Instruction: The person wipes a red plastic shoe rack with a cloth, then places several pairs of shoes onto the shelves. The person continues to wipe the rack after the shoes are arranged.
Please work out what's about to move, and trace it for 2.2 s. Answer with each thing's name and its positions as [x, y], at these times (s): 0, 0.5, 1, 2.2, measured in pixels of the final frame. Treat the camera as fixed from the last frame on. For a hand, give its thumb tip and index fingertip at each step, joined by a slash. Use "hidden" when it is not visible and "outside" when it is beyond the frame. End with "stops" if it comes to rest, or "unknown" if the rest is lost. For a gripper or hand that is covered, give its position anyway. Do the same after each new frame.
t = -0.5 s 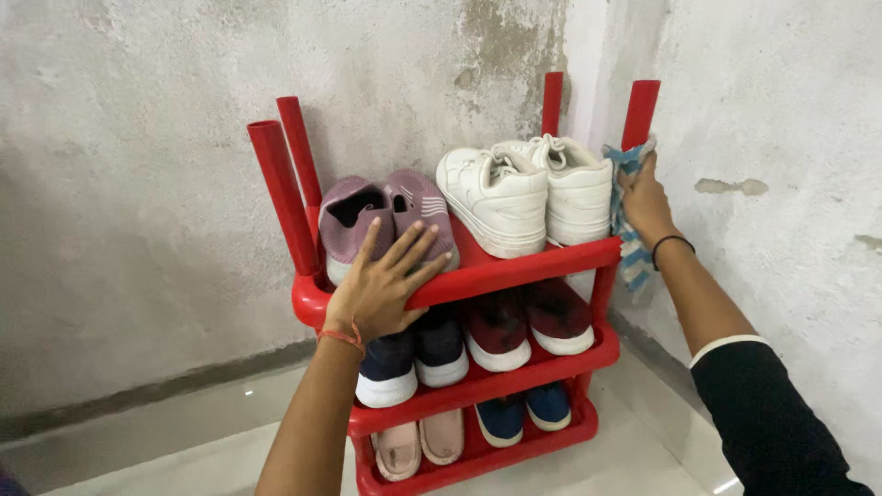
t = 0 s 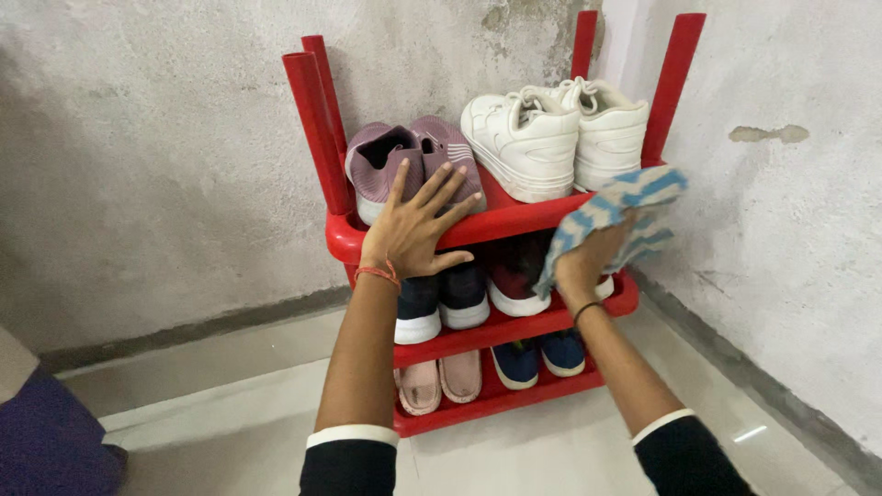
blue and white striped cloth: [616, 214] [510, 236] [598, 293] [631, 259]
left hand: [472, 260]/[478, 194] [472, 269]/[479, 195] [466, 247]/[469, 195] [496, 341]/[499, 310]
right hand: [586, 225]/[630, 205] [515, 248]/[516, 223] [574, 293]/[585, 277] [634, 242]/[644, 221]

